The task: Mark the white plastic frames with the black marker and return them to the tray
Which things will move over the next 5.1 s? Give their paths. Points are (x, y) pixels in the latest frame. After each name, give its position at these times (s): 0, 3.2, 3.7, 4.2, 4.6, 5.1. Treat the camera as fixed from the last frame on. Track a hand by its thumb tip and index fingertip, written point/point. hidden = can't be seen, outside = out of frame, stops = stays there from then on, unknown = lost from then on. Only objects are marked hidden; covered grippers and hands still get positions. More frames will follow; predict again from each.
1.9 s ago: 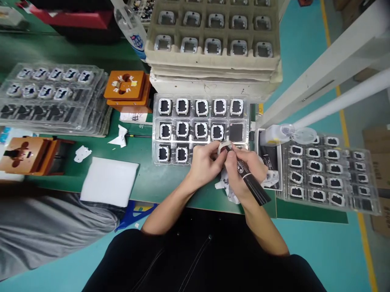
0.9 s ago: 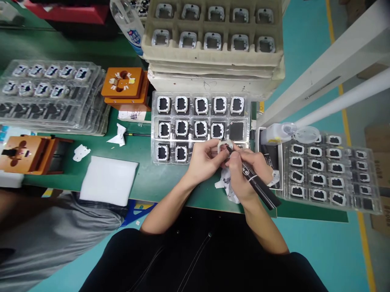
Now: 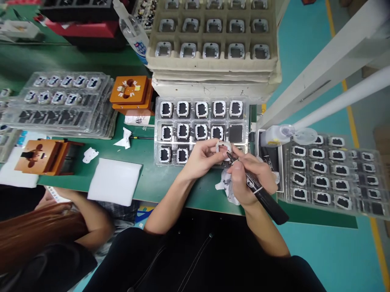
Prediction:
black marker: (261, 193) hidden (260, 169) (240, 185) (230, 185) (228, 186)
white plastic frame: (224, 148) (236, 131) stops
white plastic frame: (166, 109) (186, 159) (184, 164) (197, 156) (199, 155) (201, 155)
left hand: (235, 158)/(227, 152) (193, 155)/(202, 144) (205, 163)/(206, 153) (211, 154)/(211, 154) (213, 157)/(210, 159) (209, 156)/(209, 162)

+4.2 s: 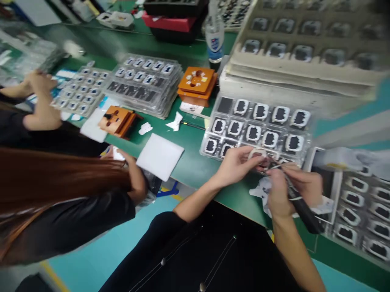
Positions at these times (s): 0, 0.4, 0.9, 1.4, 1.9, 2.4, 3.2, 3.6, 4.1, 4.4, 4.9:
black marker: (297, 200) (289, 197) (287, 196) (287, 195) (285, 196) (287, 195) (292, 198) (296, 210) (299, 213) (307, 212) (307, 210)
white plastic frame: (259, 157) (259, 156) (259, 157) (260, 157) (261, 158) (261, 157) (262, 157) (262, 158) (261, 158) (262, 160) (230, 103)
left hand: (271, 159)/(264, 159) (268, 162)/(262, 164) (262, 160)/(259, 167) (262, 161)/(261, 165) (263, 160)/(258, 168) (265, 160)/(260, 166) (272, 164)/(261, 166) (270, 164)/(259, 166) (267, 165)/(257, 167) (270, 167)/(254, 170) (228, 105)/(221, 97)
right hand: (269, 169)/(274, 170) (263, 169)/(270, 168) (263, 168)/(268, 168) (263, 168)/(269, 166) (264, 166)/(268, 167) (265, 166)/(268, 167) (267, 169)/(272, 169) (267, 178)/(274, 178) (269, 181)/(275, 184) (276, 181)/(284, 181) (280, 177)/(287, 178)

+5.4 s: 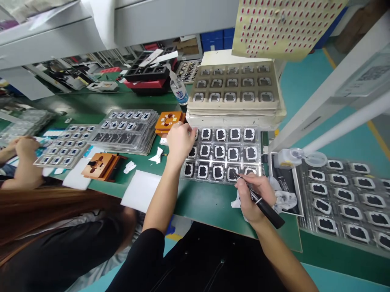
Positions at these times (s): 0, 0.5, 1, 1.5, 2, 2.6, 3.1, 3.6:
black marker: (261, 203) (261, 204) (265, 204) (255, 197) (250, 195) (246, 198) (247, 195) (247, 195)
white plastic frame: (207, 134) (207, 134) (206, 149) (221, 169) (225, 172) stops
left hand: (195, 129)/(193, 134) (208, 138)/(204, 131) (215, 151)/(208, 151) (229, 171)/(226, 169) (230, 173)/(228, 177) (230, 175)/(226, 182) stops
right hand: (238, 180)/(242, 180) (238, 179)/(241, 181) (243, 181)/(248, 181) (233, 178)/(237, 177) (229, 177)/(230, 176) stops

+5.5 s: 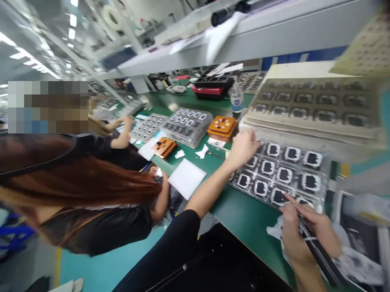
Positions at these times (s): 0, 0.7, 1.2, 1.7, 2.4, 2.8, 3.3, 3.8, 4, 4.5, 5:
black marker: hidden hidden hidden hidden (311, 237) (303, 230) (303, 230) (294, 228) (293, 227) (295, 226) (299, 232)
white plastic frame: (274, 150) (274, 150) (274, 150) (260, 149) (262, 185) (270, 188) stops
left hand: (257, 142)/(253, 140) (272, 146)/(264, 139) (278, 149)/(274, 142) (266, 147)/(266, 145) (277, 193)/(278, 185) (277, 194)/(274, 195) (274, 195)/(273, 196) (276, 195)/(268, 198) (275, 195)/(265, 199) (277, 193)/(268, 197) (283, 196)/(270, 195)

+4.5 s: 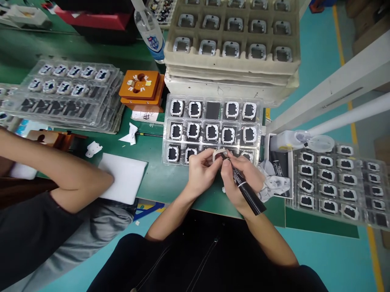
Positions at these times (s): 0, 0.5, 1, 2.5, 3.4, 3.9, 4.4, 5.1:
black marker: (245, 187) (249, 194) (269, 205) (266, 203) (263, 191) stops
white plastic frame: (219, 154) (219, 155) (220, 153) hidden (216, 111) stops
white plastic frame: (232, 109) (232, 109) (232, 109) (235, 109) (230, 157) stops
left hand: (227, 158)/(220, 164) (232, 160)/(221, 162) (231, 151)/(224, 156) (245, 111)/(225, 112) (234, 162)/(227, 168) (234, 161)/(229, 167) stops
right hand: (226, 163)/(225, 161) (226, 166)/(227, 166) (241, 177)/(242, 180) (246, 175)/(250, 178) (240, 169)/(243, 169) stops

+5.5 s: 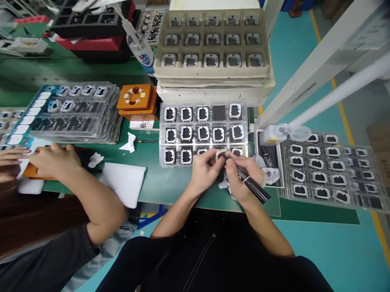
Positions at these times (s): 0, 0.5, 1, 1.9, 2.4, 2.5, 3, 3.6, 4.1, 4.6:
black marker: (249, 181) (254, 186) (256, 192) (269, 198) (269, 198) (270, 197) (270, 198) (248, 181) stops
white plastic frame: (222, 153) (219, 153) (217, 152) (219, 112) stops
white plastic frame: (235, 111) (235, 111) (235, 111) (235, 111) (235, 111) (235, 111) (217, 120) (217, 154) stops
left hand: (225, 156)/(221, 163) (228, 156)/(223, 158) (227, 158)/(224, 156) (223, 109)/(217, 114) (238, 117)/(236, 102) (238, 117)/(236, 104) (233, 123)/(218, 123) (222, 154)/(222, 158) stops
right hand: (228, 162)/(230, 162) (230, 165)/(233, 166) (232, 171)/(234, 171) (247, 171)/(253, 171) (247, 170)/(252, 171) (250, 170)/(254, 172) (250, 170)/(256, 172) (227, 163)/(229, 163) (224, 160)/(226, 160) (225, 160)/(226, 161)

